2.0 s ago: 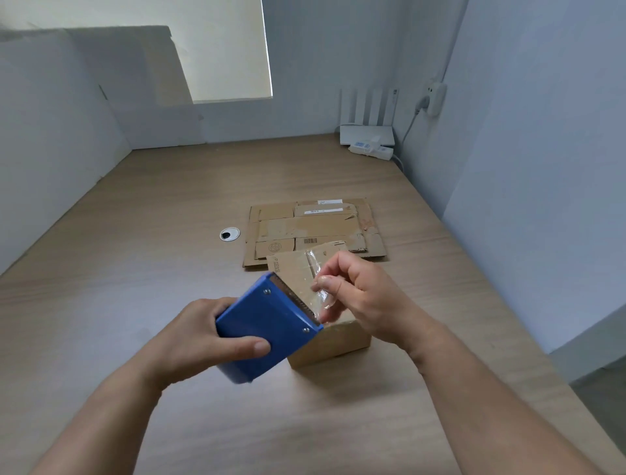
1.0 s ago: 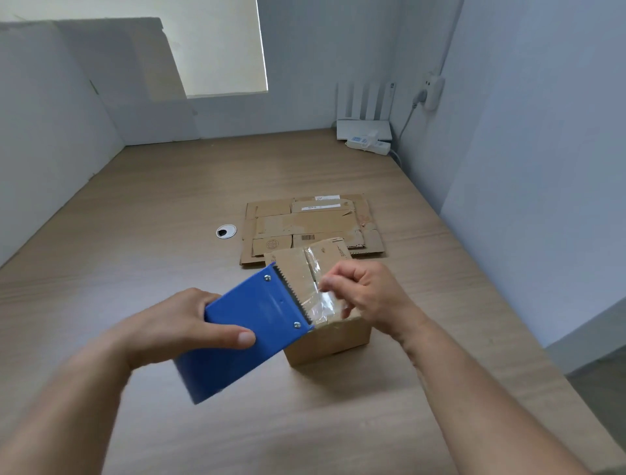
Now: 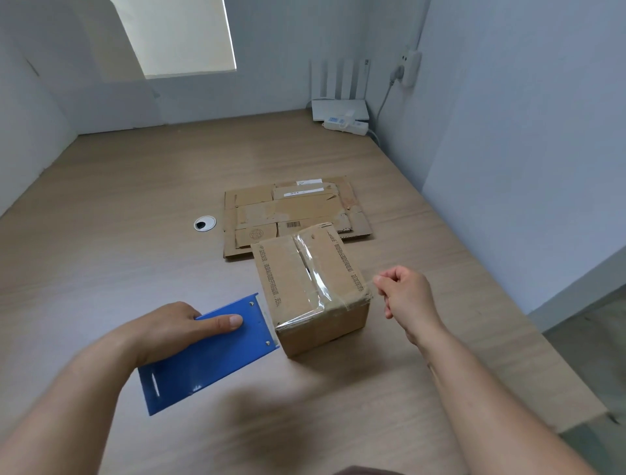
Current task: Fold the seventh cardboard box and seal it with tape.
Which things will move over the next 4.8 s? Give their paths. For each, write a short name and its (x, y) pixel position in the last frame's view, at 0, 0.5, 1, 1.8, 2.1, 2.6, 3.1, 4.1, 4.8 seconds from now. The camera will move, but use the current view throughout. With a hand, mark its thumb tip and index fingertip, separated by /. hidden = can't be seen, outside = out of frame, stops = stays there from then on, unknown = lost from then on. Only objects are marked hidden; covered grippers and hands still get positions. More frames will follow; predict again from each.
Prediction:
blue tape dispenser: (205, 355) (234, 356) (294, 362) (281, 374) (234, 395) (222, 342) (228, 358) stops
small taped cardboard box: (312, 288) (312, 288) (322, 273) (320, 278) (325, 281) (319, 283) (320, 282) (328, 286) (352, 282)
left hand: (247, 314)/(211, 350) (260, 321)/(239, 351) (305, 321)/(286, 354) (294, 324)/(264, 360) (251, 345)/(227, 366) (237, 341)/(210, 336) (289, 295)/(262, 282) (294, 324)/(291, 274) (364, 308)/(335, 274)
right hand: (377, 276)/(377, 283) (373, 296)/(374, 292) (375, 266)/(382, 255) (363, 259)/(370, 259) (366, 265)/(375, 270) (353, 274)/(367, 274) (340, 280)/(362, 283) (374, 307)/(346, 271) (369, 272)/(374, 247)

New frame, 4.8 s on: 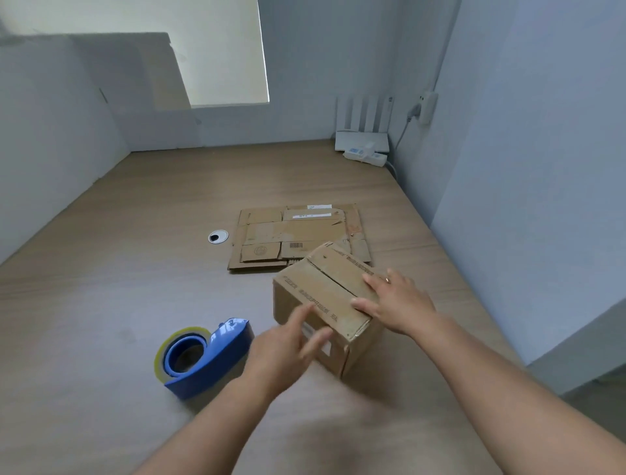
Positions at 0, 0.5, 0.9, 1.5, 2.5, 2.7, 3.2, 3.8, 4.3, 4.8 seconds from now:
blue tape dispenser: (203, 358) (203, 358) (203, 358) (212, 346) (228, 317) (232, 316) (247, 314) (187, 357) (215, 350) (241, 354)
small taped cardboard box: (328, 304) (331, 309) (330, 304) (319, 306) (304, 307) stops
left hand: (333, 330)/(315, 295) (329, 325)/(280, 312) (313, 317)/(275, 290) (241, 345)/(208, 333) (232, 346)/(236, 321) (234, 345)/(243, 321) (251, 335)/(257, 311) (216, 341)/(196, 357) (249, 331)/(222, 348) (270, 333)/(248, 353)
right hand: (350, 297)/(362, 273) (383, 276)/(410, 257) (354, 293)/(364, 266) (340, 333)/(337, 283) (266, 299)/(259, 276) (277, 297)/(265, 293) (291, 272)/(289, 276) (373, 307)/(372, 320) (378, 310)/(376, 326) (375, 303)/(377, 308)

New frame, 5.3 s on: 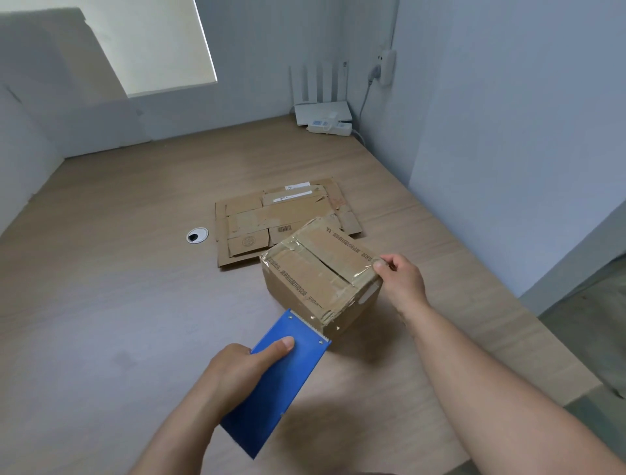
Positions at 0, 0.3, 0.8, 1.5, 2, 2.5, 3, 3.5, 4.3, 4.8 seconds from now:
blue tape dispenser: (276, 382) (281, 373) (267, 384) (209, 355) (211, 372) stops
small taped cardboard box: (322, 276) (323, 278) (324, 283) (324, 284) (316, 288) (326, 283) (321, 283) (321, 283) (321, 282) (336, 261)
left hand: (289, 337)/(265, 374) (296, 328)/(273, 358) (283, 337)/(260, 371) (226, 347)/(205, 350) (298, 291)/(271, 284) (302, 289)/(269, 266) (303, 315)/(285, 270) (294, 333)/(285, 272) (317, 299)/(254, 270) (271, 233)/(296, 247)
right hand: (376, 262)/(374, 261) (374, 263)/(372, 264) (368, 264)/(367, 265) (366, 272)/(371, 276) (351, 274)/(360, 284) (340, 281)/(356, 256) (356, 297)/(336, 256) (361, 298)/(334, 256) (344, 267)/(359, 240) (372, 200)/(349, 229)

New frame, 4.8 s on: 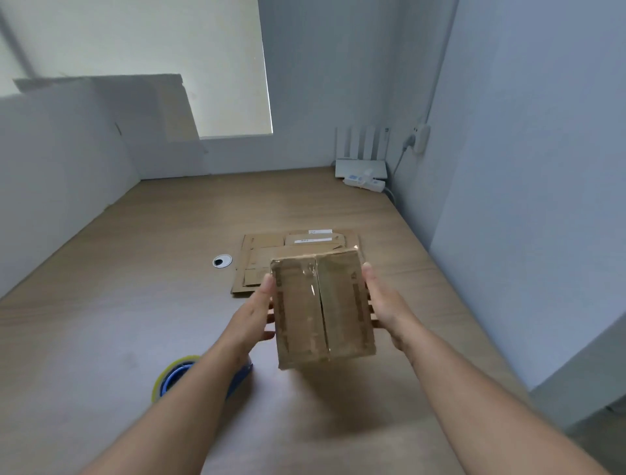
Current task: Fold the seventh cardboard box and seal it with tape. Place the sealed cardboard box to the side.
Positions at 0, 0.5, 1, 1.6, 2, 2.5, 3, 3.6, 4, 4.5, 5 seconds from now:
small taped cardboard box: (322, 309) (315, 328) (313, 333) (303, 334) (312, 336) (279, 360) outside hidden hidden hidden hidden
left hand: (266, 272)/(290, 289) (262, 300)/(283, 315) (275, 308)/(254, 289) (293, 353)/(261, 289) (266, 324)/(253, 294) (210, 396)/(219, 360) outside unknown
right hand: (364, 258)/(346, 281) (362, 299)/(356, 333) (346, 318)/(355, 342) (322, 326)/(335, 331) (374, 310)/(380, 340) (341, 298)/(368, 344) outside unknown

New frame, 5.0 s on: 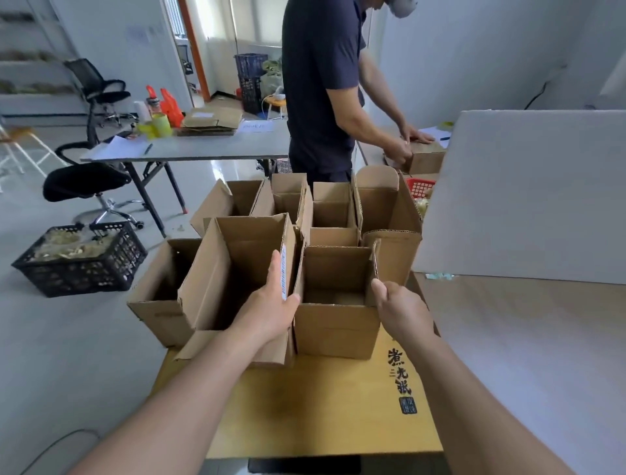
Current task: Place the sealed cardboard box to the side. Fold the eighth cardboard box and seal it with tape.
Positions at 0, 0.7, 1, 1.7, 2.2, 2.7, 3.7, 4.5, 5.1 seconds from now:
left hand: (297, 292)/(275, 247) (427, 404)/(422, 371) outside unknown
right hand: (376, 277)/(379, 295) (514, 457)/(509, 442) outside unknown

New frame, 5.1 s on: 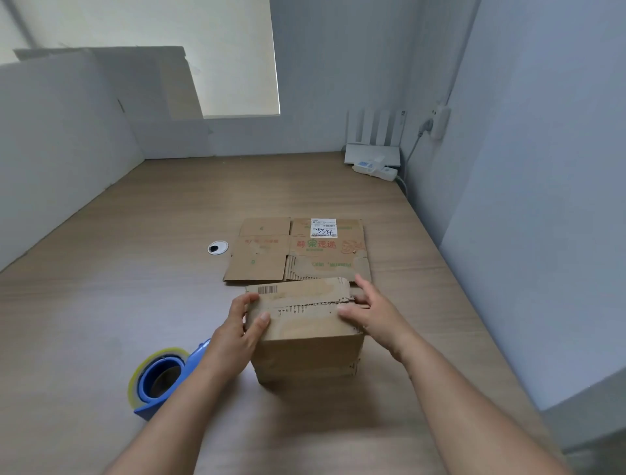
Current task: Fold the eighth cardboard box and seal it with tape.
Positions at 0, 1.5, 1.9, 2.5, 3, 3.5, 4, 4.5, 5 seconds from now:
cardboard box with barcode: (305, 328) (318, 332) (318, 338) (322, 346) (311, 332) (309, 339) (311, 338) (314, 343) (311, 350)
left hand: (265, 312)/(258, 295) (274, 307)/(263, 290) (273, 324)/(269, 306) (268, 303)/(289, 322) (263, 278)/(260, 286) (269, 305)/(255, 299) (266, 301)/(280, 327) (264, 319)/(274, 326) (266, 327)/(254, 308)
right hand: (332, 306)/(354, 275) (350, 269)/(331, 303) (364, 286)/(362, 291) (368, 299)/(365, 303) (344, 287)/(352, 283) (342, 295)/(347, 289) (354, 286)/(335, 315) (355, 306)/(337, 322) (345, 329)/(361, 307)

